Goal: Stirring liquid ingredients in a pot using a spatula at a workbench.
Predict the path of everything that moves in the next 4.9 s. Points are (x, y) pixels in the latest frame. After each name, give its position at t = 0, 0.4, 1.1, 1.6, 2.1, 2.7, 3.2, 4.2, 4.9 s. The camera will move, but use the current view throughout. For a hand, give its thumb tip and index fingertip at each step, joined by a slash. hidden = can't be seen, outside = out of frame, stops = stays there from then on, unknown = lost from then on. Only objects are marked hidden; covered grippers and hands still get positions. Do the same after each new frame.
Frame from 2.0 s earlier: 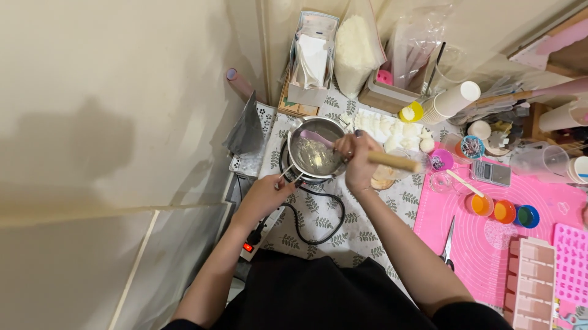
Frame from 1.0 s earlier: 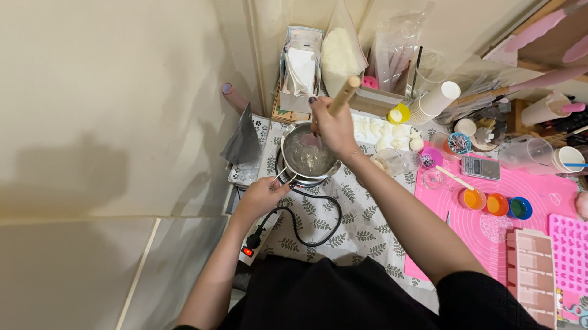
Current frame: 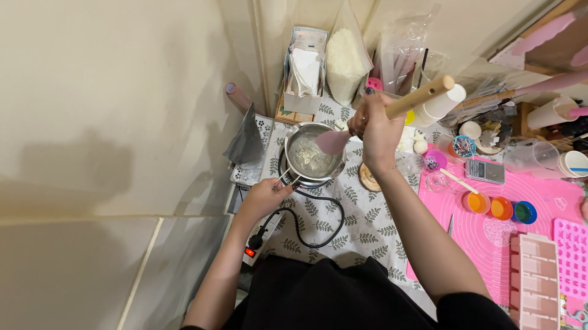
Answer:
pink silicone spatula with wooden handle: (373, 118) (348, 143) (382, 154) (372, 124) (329, 127) (339, 131) (371, 110) (330, 134) (355, 125)
right hand: (370, 93)/(369, 118) (340, 126)/(336, 146) (391, 134)/(389, 155) (360, 115)/(373, 132) (313, 132)/(323, 138) (325, 130)/(331, 142) (369, 96)/(380, 112) (316, 135)/(319, 140) (346, 117)/(354, 130)

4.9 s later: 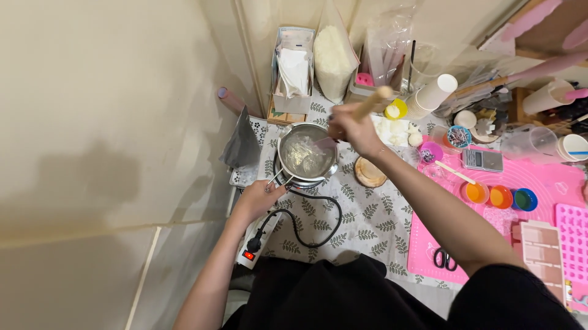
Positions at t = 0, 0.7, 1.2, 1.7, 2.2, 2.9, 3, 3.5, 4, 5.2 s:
pink silicone spatula with wooden handle: (346, 122) (352, 120) (347, 123) (323, 120) (353, 117) (362, 131) (366, 133) (366, 134) (354, 108) (328, 115)
left hand: (285, 190)/(267, 199) (288, 188)/(272, 199) (286, 188)/(269, 199) (286, 188)/(270, 200) (287, 187)/(273, 199) (289, 188)/(277, 198) (290, 189)/(277, 199) (288, 188)/(272, 202) (289, 189)/(274, 204) (286, 191)/(277, 187)
right hand: (337, 115)/(346, 127) (339, 110)/(345, 124) (337, 115)/(343, 130) (311, 118)/(311, 124) (347, 103)/(346, 113) (362, 99)/(357, 123) (370, 110)/(361, 133) (364, 117)/(358, 135) (345, 92)/(342, 113) (314, 88)/(317, 122)

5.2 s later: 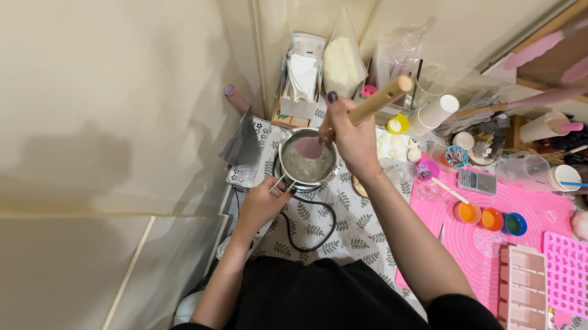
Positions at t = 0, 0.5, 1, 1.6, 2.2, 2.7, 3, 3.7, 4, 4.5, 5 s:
pink silicone spatula with wooden handle: (343, 124) (325, 132) (382, 122) (345, 147) (323, 151) (352, 134) (350, 136) (358, 134) (326, 143) (332, 134) (312, 134)
left hand: (290, 193)/(280, 188) (288, 196)/(281, 196) stops
right hand: (332, 96)/(330, 129) (316, 108)/(316, 135) (388, 93)/(380, 120) (346, 118)/(340, 149) (317, 129)/(316, 155) (349, 106)/(349, 135) (348, 108)/(345, 138) (359, 108)/(353, 139) (313, 123)/(318, 151) (318, 112)/(318, 145) (294, 117)/(302, 143)

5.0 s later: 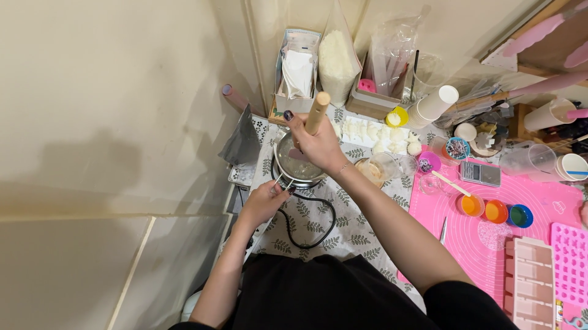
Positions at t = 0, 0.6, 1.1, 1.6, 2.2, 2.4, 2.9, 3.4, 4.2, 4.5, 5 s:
pink silicone spatula with wooden handle: (308, 131) (316, 140) (321, 141) (321, 145) (329, 147) (325, 144) (321, 139) (338, 136) (327, 166) (354, 152) (340, 142)
right hand: (289, 114)/(299, 141) (305, 119)/(308, 144) (314, 122)/(313, 144) (314, 127)/(315, 149) (326, 126)/(325, 148) (316, 124)/(317, 146) (309, 117)/(311, 144) (328, 111)/(329, 141) (320, 146)/(321, 169) (352, 128)/(352, 154) (332, 120)/(333, 147)

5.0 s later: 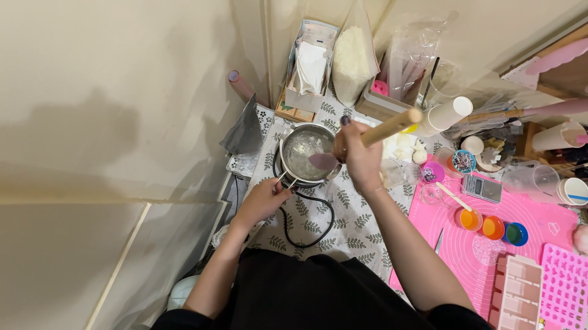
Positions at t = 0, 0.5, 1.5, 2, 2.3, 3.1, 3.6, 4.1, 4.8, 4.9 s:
pink silicone spatula with wooden handle: (355, 144) (329, 139) (344, 136) (350, 126) (383, 138) (337, 140) (368, 142) (339, 131) (357, 137) (359, 136)
right hand: (349, 120)/(347, 148) (315, 118)/(317, 141) (335, 115)/(336, 141) (340, 108)/(338, 128) (393, 112)/(393, 139) (328, 120)/(324, 141) (373, 117)/(371, 141) (333, 107)/(331, 135) (357, 112)/(356, 139) (361, 106)/(357, 136)

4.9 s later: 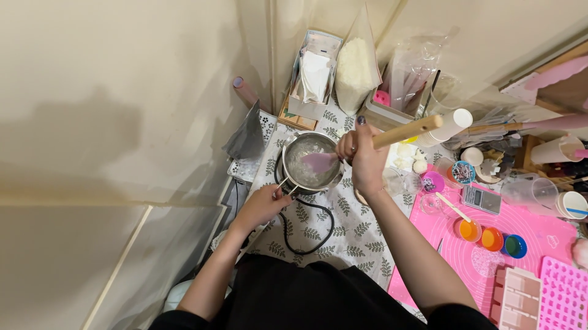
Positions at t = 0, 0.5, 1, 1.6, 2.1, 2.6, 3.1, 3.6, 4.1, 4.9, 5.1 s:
pink silicone spatula with wooden handle: (360, 147) (324, 144) (338, 141) (337, 145) (330, 144) (345, 147) (329, 146) (326, 138) (354, 144) (359, 169) (377, 157)
right hand: (363, 118)/(358, 146) (314, 120)/(313, 146) (333, 119)/(333, 141) (337, 121)/(330, 147) (321, 127)/(319, 150) (345, 121)/(341, 150) (325, 124)/(321, 150) (316, 121)/(314, 143) (354, 118)/(349, 145) (364, 146)/(359, 168) (377, 135)/(378, 161)

